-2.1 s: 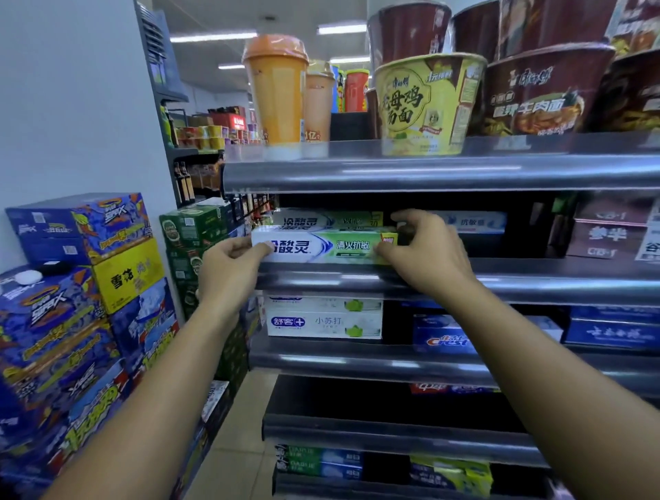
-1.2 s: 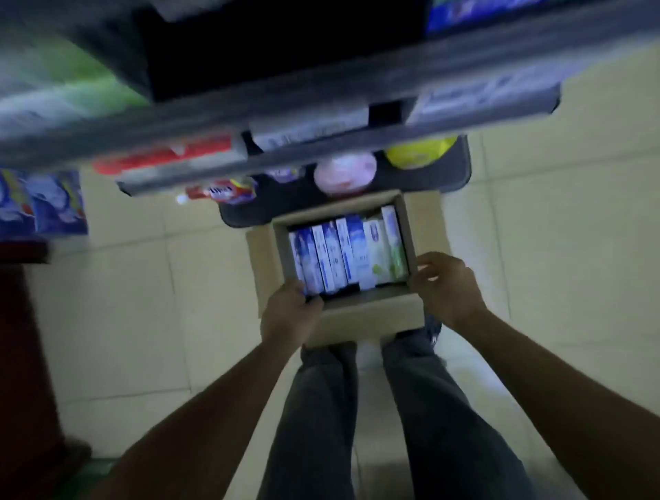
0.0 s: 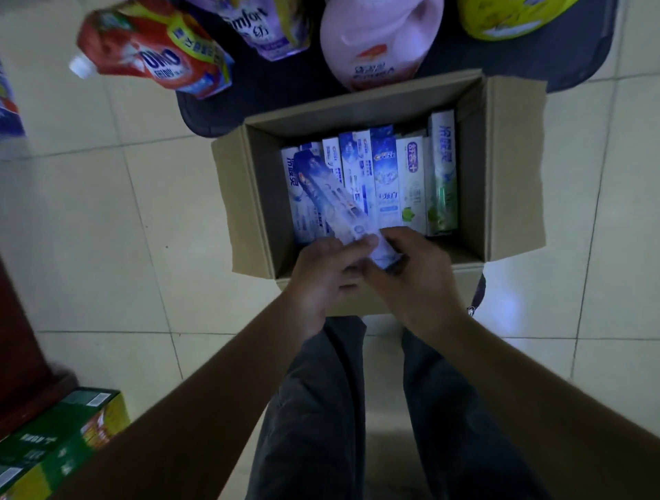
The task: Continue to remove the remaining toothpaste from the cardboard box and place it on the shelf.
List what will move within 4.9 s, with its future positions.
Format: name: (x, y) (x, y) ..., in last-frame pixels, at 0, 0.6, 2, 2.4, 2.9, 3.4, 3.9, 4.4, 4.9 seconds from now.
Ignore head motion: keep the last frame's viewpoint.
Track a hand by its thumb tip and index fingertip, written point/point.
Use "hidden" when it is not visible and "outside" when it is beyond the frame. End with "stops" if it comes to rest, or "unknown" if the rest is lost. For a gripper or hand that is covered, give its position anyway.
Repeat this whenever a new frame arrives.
light blue Crest toothpaste box: (345, 208) (428, 224) hidden hidden hidden hidden hidden hidden hidden
blue and white Crest 7 toothpaste box: (333, 163) (336, 178) outside hidden hidden hidden hidden hidden hidden
left hand: (374, 236)/(375, 247) (353, 214)/(321, 215) unknown
right hand: (360, 260)/(369, 245) (442, 254)/(446, 246) unknown

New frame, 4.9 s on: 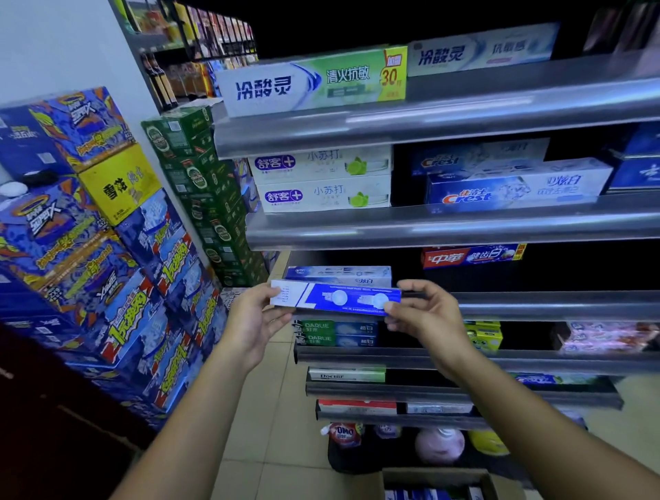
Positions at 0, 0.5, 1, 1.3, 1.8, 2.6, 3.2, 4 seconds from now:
blue and white Crest 7 toothpaste box: (335, 298) (317, 324) (309, 335) (329, 363) (340, 295) (334, 254) stops
left hand: (277, 293)/(283, 289) (278, 299)/(293, 310) (286, 305)/(287, 310) (346, 334)/(355, 322) (290, 317)/(287, 307) (297, 262)/(287, 264) (309, 346)/(309, 343) outside
right hand: (385, 307)/(394, 289) (372, 347)/(366, 343) (382, 343)/(376, 311) (326, 326)/(321, 292) (395, 292)/(400, 275) (376, 261)/(386, 256) (447, 334)/(443, 330) outside

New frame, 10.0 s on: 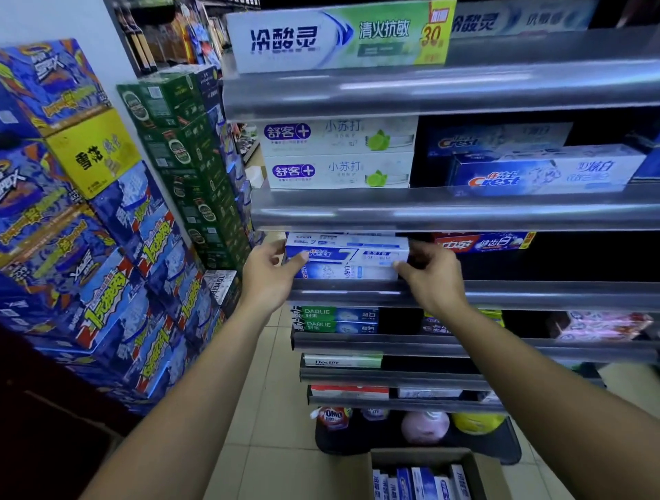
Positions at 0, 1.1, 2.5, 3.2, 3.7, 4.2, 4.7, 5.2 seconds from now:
white and blue Lengsuanling toothpaste box: hidden hidden (384, 494) (414, 499) outside outside (477, 466) (552, 374)
white and blue Lengsuanling toothpaste box: hidden hidden (407, 498) (407, 498) outside outside (403, 475) (424, 472)
left hand: (305, 249)/(296, 241) (297, 277)/(286, 267) outside outside outside outside (402, 475)/(390, 463) (443, 347)/(436, 366)
right hand: (395, 259)/(400, 246) (422, 273)/(427, 258) outside outside outside outside (493, 475)/(494, 473) (582, 404)/(574, 375)

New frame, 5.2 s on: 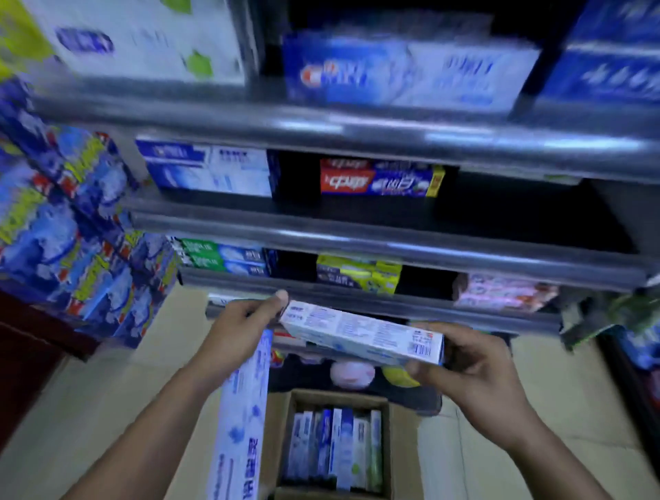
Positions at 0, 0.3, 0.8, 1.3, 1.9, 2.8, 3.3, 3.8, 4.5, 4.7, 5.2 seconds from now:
white and blue Lengsuanling toothpaste box: (361, 333) (379, 274) hidden hidden outside hidden hidden hidden hidden hidden hidden
white and blue Lengsuanling toothpaste box: (242, 418) (189, 378) (162, 252) (244, 97) (258, 55) outside hidden hidden outside outside outside
left hand: (288, 294)/(290, 314) (271, 244)/(279, 249) (212, 109)/(215, 56) outside outside unknown
right hand: (410, 369)/(407, 337) (469, 316)/(468, 259) (610, 107)/(632, 50) unknown

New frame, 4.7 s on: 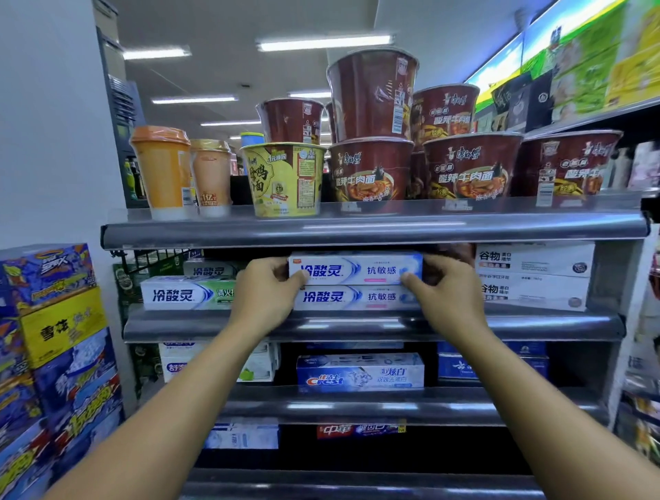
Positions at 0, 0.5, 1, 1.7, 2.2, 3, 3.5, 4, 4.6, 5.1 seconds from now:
left hand: (305, 268)/(305, 270) (306, 269)/(293, 275) (294, 291)/(291, 278) outside outside outside outside outside outside outside
right hand: (403, 272)/(406, 268) (396, 275)/(411, 282) (408, 297)/(412, 284) outside outside outside outside outside outside outside

